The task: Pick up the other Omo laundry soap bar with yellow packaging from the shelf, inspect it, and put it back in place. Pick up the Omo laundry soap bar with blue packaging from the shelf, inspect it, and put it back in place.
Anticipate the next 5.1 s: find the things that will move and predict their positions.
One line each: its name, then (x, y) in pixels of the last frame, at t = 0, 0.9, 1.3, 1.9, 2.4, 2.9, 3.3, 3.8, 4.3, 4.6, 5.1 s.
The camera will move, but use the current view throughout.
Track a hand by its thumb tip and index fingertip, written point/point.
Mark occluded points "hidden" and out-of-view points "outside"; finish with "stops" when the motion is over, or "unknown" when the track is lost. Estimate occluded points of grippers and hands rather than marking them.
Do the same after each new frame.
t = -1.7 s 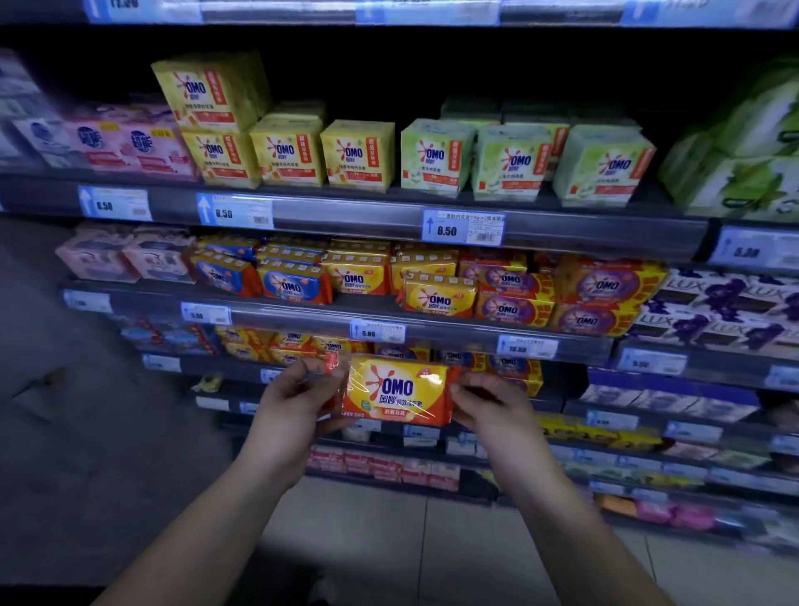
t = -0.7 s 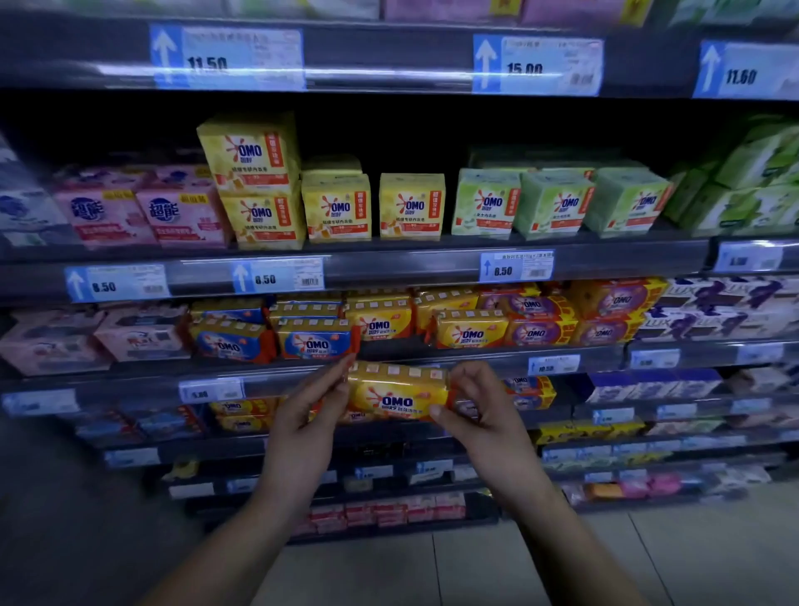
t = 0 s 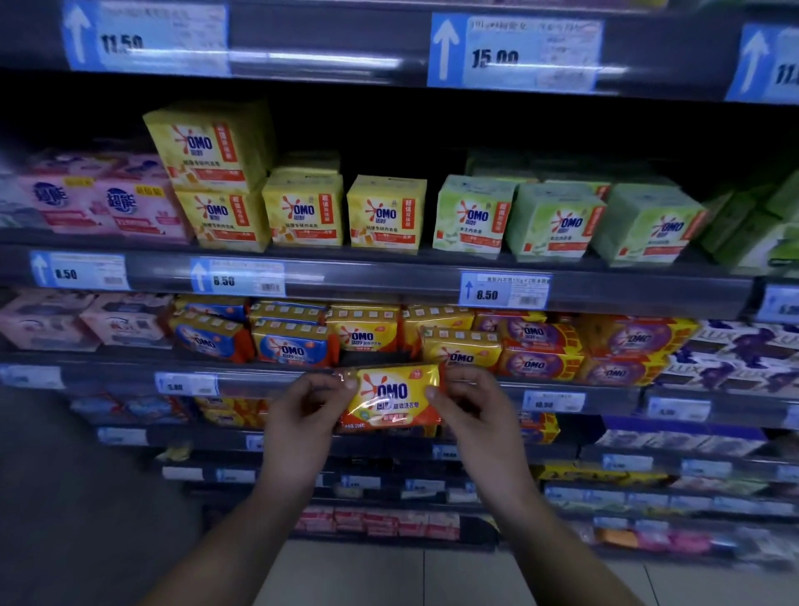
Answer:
yellow Omo soap bar: (390, 396) (380, 349) stops
blue Omo soap bar: (295, 345) (295, 345) (295, 345) (281, 344) (258, 398) (218, 427) (201, 435) (196, 436) (208, 428) (246, 399) (291, 348)
left hand: (352, 382)/(347, 389) (358, 382)/(341, 341) (284, 388)/(280, 354) (239, 360)/(230, 343) (189, 382)/(196, 364) (135, 418)/(136, 421) (126, 429)/(123, 426) (131, 424)/(123, 420) (135, 428)/(150, 406) (202, 399)/(196, 385) (248, 364)/(249, 340)
right hand: (428, 391)/(440, 374) (397, 383)/(416, 343) (385, 386)/(381, 369) (309, 383)/(311, 345) (303, 402)/(305, 388) (263, 432)/(278, 408) (242, 438)/(240, 425) (183, 472)/(257, 395) (225, 448)/(255, 419) (272, 407)/(280, 390) (314, 362)/(317, 333)

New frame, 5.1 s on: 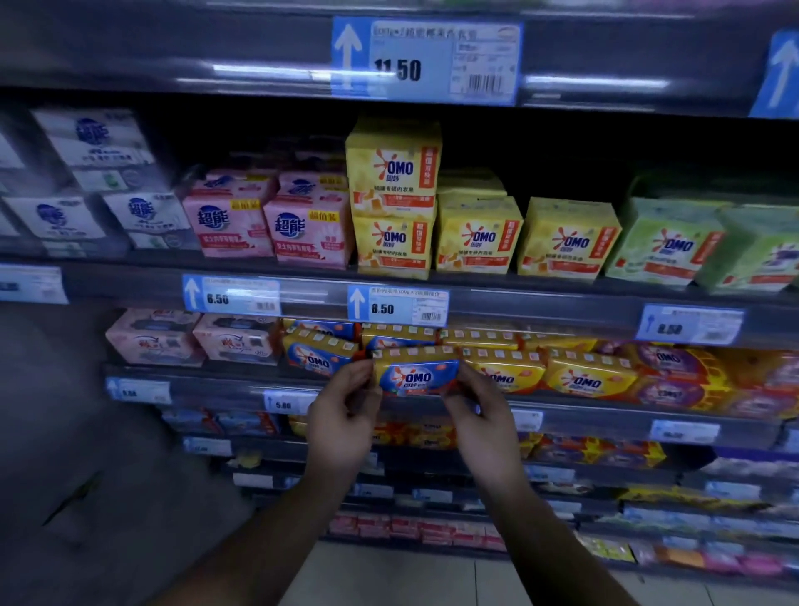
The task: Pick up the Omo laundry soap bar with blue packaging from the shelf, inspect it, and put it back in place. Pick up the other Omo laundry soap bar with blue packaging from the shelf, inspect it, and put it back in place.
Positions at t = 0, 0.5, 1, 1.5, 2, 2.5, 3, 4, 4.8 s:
blue Omo soap bar: (320, 352) (320, 352) (322, 354) (329, 385) (371, 402) (387, 409) (395, 408) (384, 396) (327, 392)
left hand: (374, 389)/(373, 363) (364, 404)/(362, 367) (299, 374)/(291, 336) (287, 376)/(275, 368) (318, 394)/(314, 388) (322, 389)/(319, 401) (335, 394)/(330, 400) (339, 407)/(341, 383) (284, 396)/(257, 386)
right hand: (447, 390)/(446, 358) (445, 409)/(445, 386) (333, 393)/(351, 351) (374, 391)/(366, 376) (421, 404)/(414, 398) (439, 405)/(440, 397) (441, 395)/(443, 396) (419, 394)/(412, 377) (360, 403)/(377, 358)

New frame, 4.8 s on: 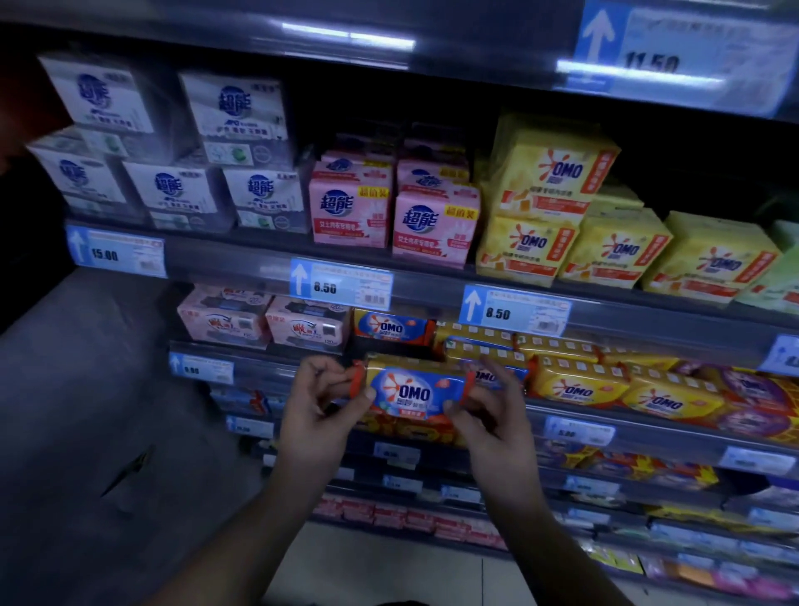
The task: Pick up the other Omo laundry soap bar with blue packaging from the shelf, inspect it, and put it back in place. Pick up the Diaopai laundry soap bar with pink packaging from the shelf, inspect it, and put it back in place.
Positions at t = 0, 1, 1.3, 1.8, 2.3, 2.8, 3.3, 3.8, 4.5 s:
blue Omo soap bar: (413, 391) (393, 348) stops
pink Diaopai soap bar: (308, 325) (308, 325) (308, 325) (306, 324) (290, 364) (305, 414) (383, 467) (445, 507) (475, 535)
left hand: (375, 392)/(347, 379) (350, 382)/(355, 340) (305, 379)/(306, 343) (292, 357)/(272, 309) (254, 379)/(253, 355) (271, 422)/(271, 371) (340, 478)/(350, 420) (415, 541)/(408, 471) (453, 597)/(436, 497)
right hand: (450, 406)/(470, 361) (409, 393)/(421, 351) (379, 413)/(380, 384) (298, 371)/(321, 316) (307, 408)/(313, 376) (329, 433)/(343, 434) (406, 528)/(426, 438) (483, 584)/(505, 468) (546, 571)/(530, 523)

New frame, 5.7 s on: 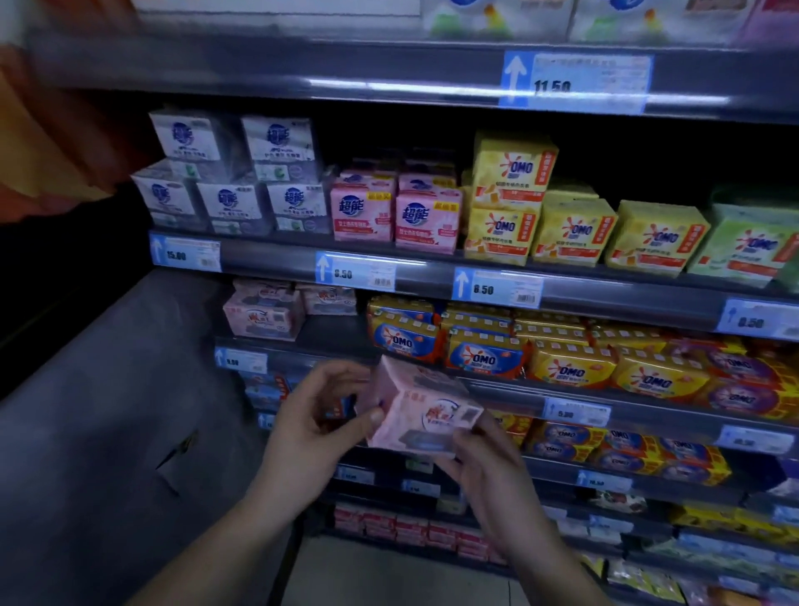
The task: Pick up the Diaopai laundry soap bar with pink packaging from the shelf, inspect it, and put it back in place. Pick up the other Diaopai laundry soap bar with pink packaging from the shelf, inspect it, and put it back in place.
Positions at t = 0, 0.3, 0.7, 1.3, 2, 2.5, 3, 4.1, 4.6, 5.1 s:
pink Diaopai soap bar: (419, 407) (353, 369) (330, 322) stops
pink Diaopai soap bar: (263, 312) (263, 312) (263, 312) (263, 312) (241, 317) (337, 436) (381, 497) (421, 461) (379, 430) (258, 333)
left hand: (379, 411)/(371, 374) (319, 377)/(316, 354) (306, 337)/(297, 304) (246, 337)/(237, 317) (213, 309)/(208, 316) (303, 439)/(294, 395) (333, 465)/(350, 455) (388, 482)/(383, 420) (346, 403)/(344, 425) (222, 332)/(232, 321)
right hand: (444, 430)/(442, 402) (375, 381)/(382, 372) (339, 338)/(348, 314) (283, 358)/(286, 334) (249, 367)/(267, 323) (357, 456)/(387, 421) (424, 527)/(430, 465) (510, 442)/(471, 421) (424, 436)/(430, 405) (273, 344)/(281, 326)

